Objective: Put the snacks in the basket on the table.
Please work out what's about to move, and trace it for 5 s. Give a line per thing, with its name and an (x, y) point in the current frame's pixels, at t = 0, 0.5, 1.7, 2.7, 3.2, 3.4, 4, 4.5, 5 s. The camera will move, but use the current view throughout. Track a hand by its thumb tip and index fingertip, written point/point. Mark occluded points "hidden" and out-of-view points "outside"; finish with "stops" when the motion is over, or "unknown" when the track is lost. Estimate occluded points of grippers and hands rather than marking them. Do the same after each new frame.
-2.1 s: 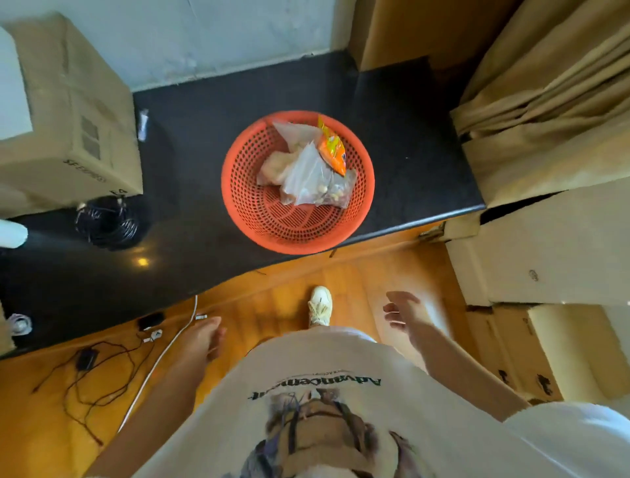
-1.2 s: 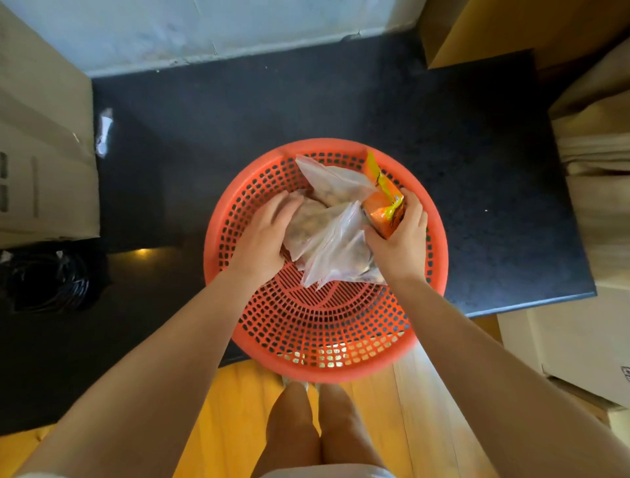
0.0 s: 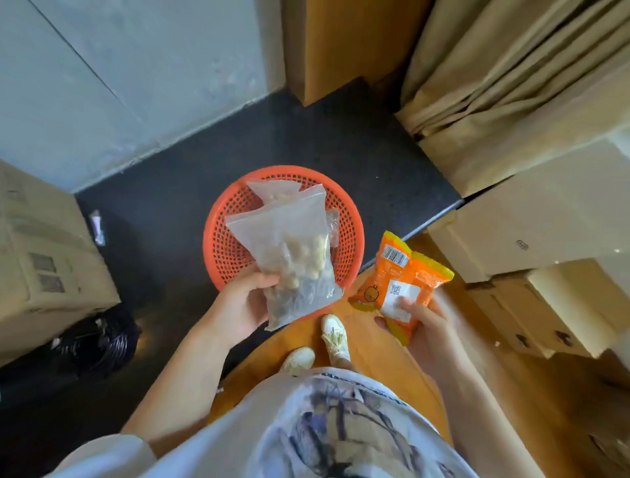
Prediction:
orange snack packet: (401, 286) outside outside hidden hidden hidden hidden outside outside
clear zip bag of nuts and seeds: (288, 256) (426, 416) outside hidden hidden hidden hidden outside outside
left hand: (281, 282)/(299, 264) (430, 461)/(434, 418) outside unknown
right hand: (397, 300)/(390, 277) outside/(478, 452) outside unknown

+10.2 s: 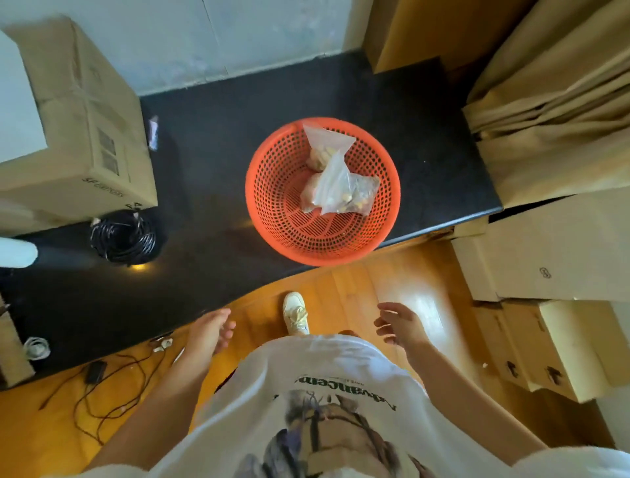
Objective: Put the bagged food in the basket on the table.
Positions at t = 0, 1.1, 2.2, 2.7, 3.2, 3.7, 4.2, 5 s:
clear zip bag of nuts and seeds: (319, 190) (321, 190) (341, 202) (449, 451) outside outside hidden hidden
clear zip bag of seeds and nuts, red seal: (360, 194) (351, 187) (425, 298) outside outside outside outside hidden
left hand: (221, 307)/(228, 305) (321, 194)/(320, 173) (319, 217)/(339, 216) (427, 457)/(440, 443) outside outside outside unknown
right hand: (383, 317)/(375, 309) (351, 204)/(348, 166) (388, 306)/(417, 298) outside outside outside outside unknown

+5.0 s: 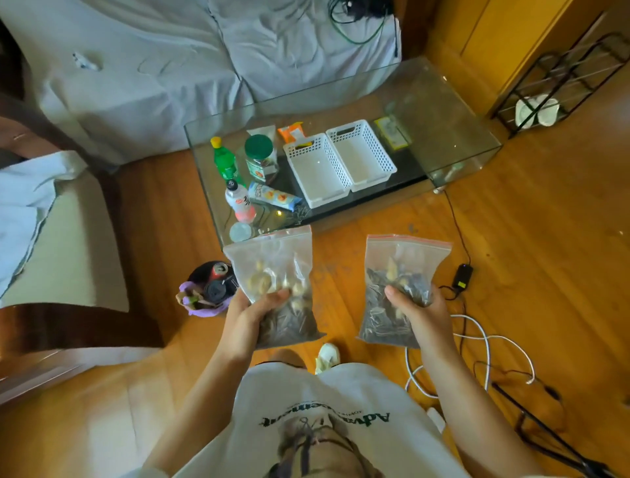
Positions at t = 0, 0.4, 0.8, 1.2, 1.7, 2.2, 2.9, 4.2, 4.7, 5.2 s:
clear zip bag of nuts and seeds: (277, 288) (314, 165) (336, 37) outside (341, 14) (328, 92) (328, 98) (339, 89) hidden hidden
clear zip bag of seeds and nuts, red seal: (401, 291) (422, 190) (419, 68) (413, 33) (379, 19) (352, 91) (350, 98) (366, 78) hidden hidden
left hand: (288, 296)/(291, 280) (310, 200)/(310, 197) (331, 96)/(333, 93) (332, 63)/(334, 60) (336, 58)/(331, 58) (330, 112)/(322, 119) (332, 120)/(320, 127) (366, 258)/(369, 258) (366, 353)/(364, 350) outside
right hand: (386, 289)/(400, 273) (407, 206)/(420, 195) (406, 103)/(417, 93) (404, 66)/(411, 60) (372, 47)/(375, 48) (349, 106)/(354, 109) (350, 113)/(356, 114) (355, 161)/(356, 157) (324, 223)/(325, 225) (220, 398)/(224, 402)

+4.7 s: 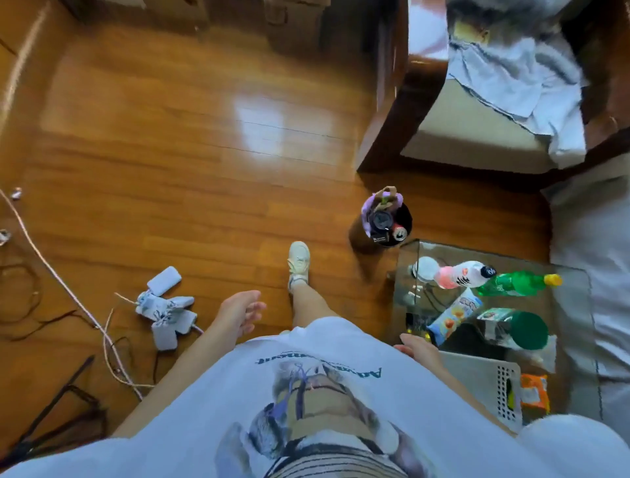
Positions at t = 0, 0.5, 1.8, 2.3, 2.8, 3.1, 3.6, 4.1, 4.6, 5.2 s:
left hand: (258, 292)/(261, 295) (162, 226)/(166, 228) outside unknown
right hand: (402, 339)/(399, 339) (303, 168)/(300, 168) (128, 3)/(128, 6) outside outside outside outside outside outside outside

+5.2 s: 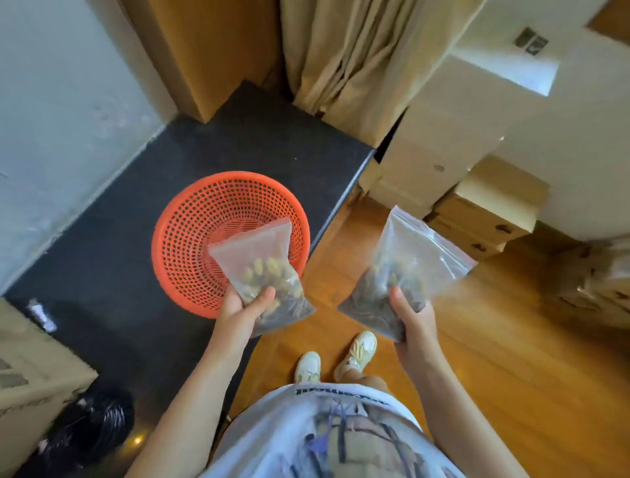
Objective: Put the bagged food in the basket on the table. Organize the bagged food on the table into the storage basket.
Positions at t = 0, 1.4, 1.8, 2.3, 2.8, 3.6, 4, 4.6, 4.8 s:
clear zip bag of nuts and seeds: (262, 277) outside hidden hidden hidden hidden outside outside outside
clear zip bag of nuts and seeds: (403, 276) outside hidden hidden hidden hidden outside outside outside
left hand: (274, 291)/(269, 273) outside unknown
right hand: (388, 288)/(378, 276) outside outside unknown

